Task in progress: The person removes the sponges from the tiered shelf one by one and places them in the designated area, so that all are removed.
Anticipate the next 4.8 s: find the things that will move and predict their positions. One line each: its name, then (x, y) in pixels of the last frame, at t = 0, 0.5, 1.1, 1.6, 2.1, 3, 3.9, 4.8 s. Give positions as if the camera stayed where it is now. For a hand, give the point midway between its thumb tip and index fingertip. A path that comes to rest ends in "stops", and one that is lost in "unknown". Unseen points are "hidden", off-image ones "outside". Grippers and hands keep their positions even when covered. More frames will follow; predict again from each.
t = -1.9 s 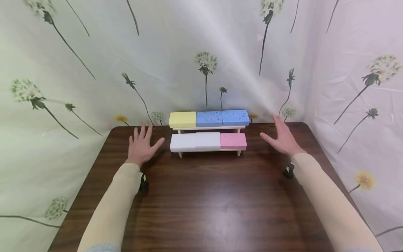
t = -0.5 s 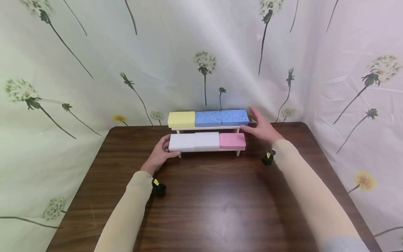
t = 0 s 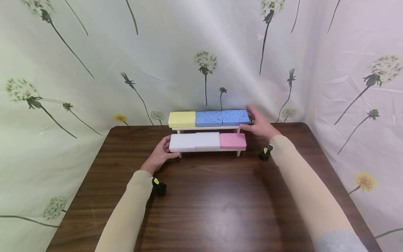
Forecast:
blue sponge: (236, 117) (235, 117) (236, 117) (241, 118) (250, 117) (266, 124) (256, 136) (252, 138)
right hand: (235, 115) (234, 116) (235, 116) (241, 117) (250, 117) (265, 124) (255, 135) (252, 137)

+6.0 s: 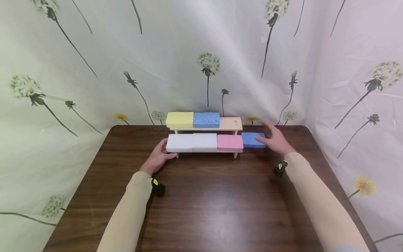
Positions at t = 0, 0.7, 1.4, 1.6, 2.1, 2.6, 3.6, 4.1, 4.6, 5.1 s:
blue sponge: (207, 120) (207, 120) (207, 120) (207, 120) (207, 120) (207, 120) (207, 120) (211, 120) (215, 120) (222, 121)
right hand: (250, 129) (226, 121) (212, 120) (211, 121) (208, 119) (208, 119) (208, 119) (212, 119) (217, 118) (223, 119)

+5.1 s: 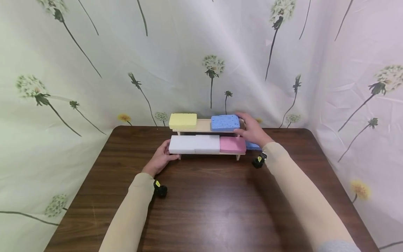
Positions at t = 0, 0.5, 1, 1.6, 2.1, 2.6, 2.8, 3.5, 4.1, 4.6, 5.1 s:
blue sponge: (225, 122) (234, 125) (242, 125) (258, 124) (271, 128) (280, 135) (282, 138) (282, 143) stops
right hand: (227, 121) (235, 124) (243, 125) (259, 124) (272, 128) (281, 135) (283, 137) (283, 143) (283, 143) (282, 134) (262, 127)

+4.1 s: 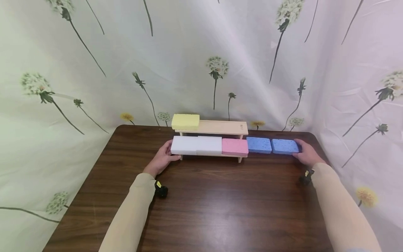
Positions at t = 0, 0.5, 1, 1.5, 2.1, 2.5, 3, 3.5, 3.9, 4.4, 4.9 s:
right hand: (286, 146) (285, 137) (265, 129) (245, 124) (216, 122) (203, 123) (193, 121) (189, 121) (187, 121) (186, 122) (190, 122)

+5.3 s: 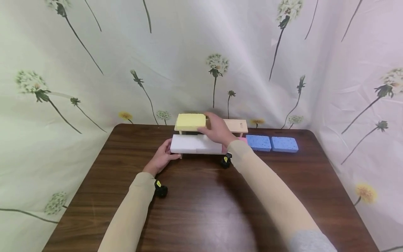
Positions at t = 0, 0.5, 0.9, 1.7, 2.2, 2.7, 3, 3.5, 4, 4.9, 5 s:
yellow sponge: (191, 121) (201, 125) (211, 128) (238, 136) (255, 140) (267, 146) (268, 151) (263, 156) (262, 157) (261, 157) (259, 159)
right hand: (193, 121) (202, 124) (212, 129) (240, 137) (256, 141) (268, 148) (269, 151) (263, 155) (261, 157) stops

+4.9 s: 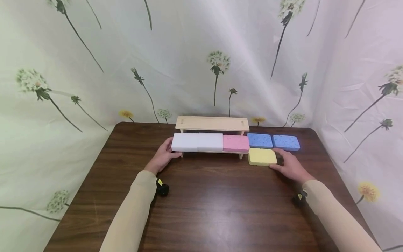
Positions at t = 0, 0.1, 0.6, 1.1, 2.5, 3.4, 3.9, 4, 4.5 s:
pink sponge: (236, 143) (236, 143) (236, 143) (236, 143) (238, 142) (267, 144) (281, 150) (284, 152) (289, 154)
right hand: (262, 157) (262, 157) (259, 145) (240, 145) (237, 143) (266, 144) (280, 150) (282, 151) (288, 153)

